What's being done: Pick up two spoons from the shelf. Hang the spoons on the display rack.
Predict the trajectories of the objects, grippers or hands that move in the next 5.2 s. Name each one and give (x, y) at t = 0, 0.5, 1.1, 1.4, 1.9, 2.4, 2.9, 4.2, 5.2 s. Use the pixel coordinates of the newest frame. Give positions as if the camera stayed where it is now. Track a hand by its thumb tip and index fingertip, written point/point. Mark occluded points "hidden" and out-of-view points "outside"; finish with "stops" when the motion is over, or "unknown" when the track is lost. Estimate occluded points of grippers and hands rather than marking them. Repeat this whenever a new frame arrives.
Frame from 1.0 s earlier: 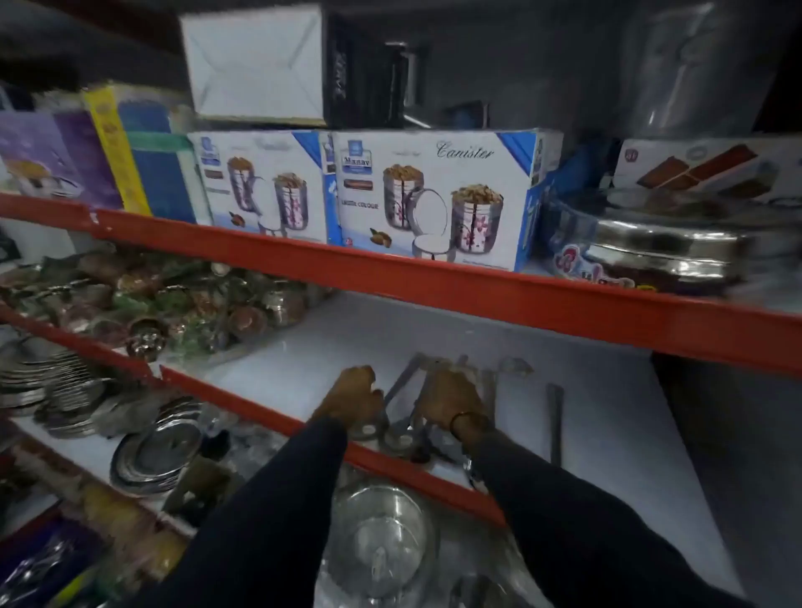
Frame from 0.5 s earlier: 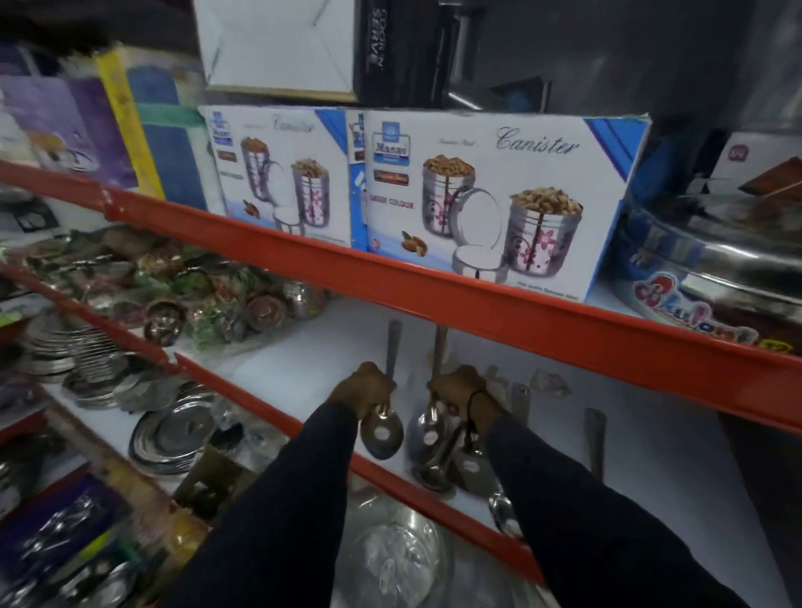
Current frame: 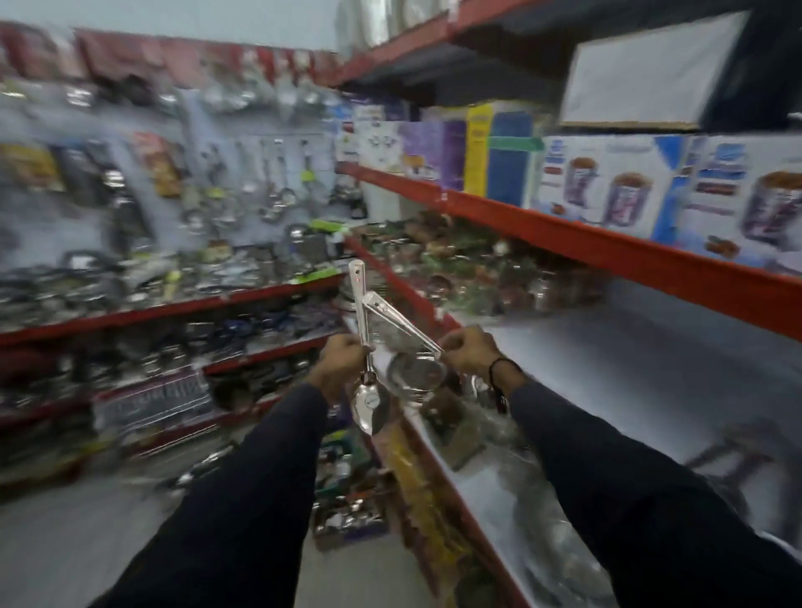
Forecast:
steel serving spoon: (363, 349) outside hidden hidden hidden hidden hidden hidden hidden
steel serving spoon: (432, 347) outside hidden hidden hidden hidden hidden hidden hidden
left hand: (376, 355)/(379, 360) outside unknown
right hand: (437, 362)/(437, 354) outside unknown

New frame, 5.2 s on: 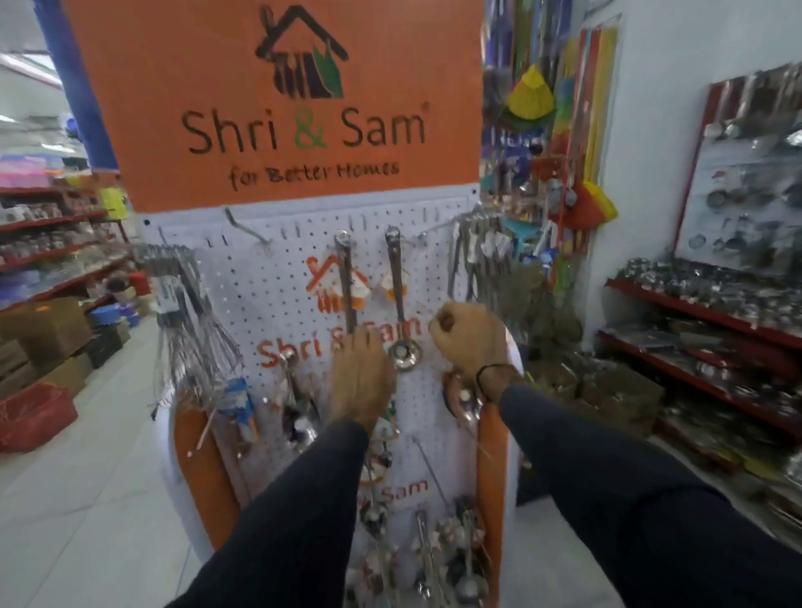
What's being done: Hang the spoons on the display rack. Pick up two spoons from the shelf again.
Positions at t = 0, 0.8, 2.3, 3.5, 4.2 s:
round steel ladle spoon: hidden hidden hidden (434, 350) (414, 342)
round steel ladle spoon: hidden hidden hidden (509, 335) (463, 341)

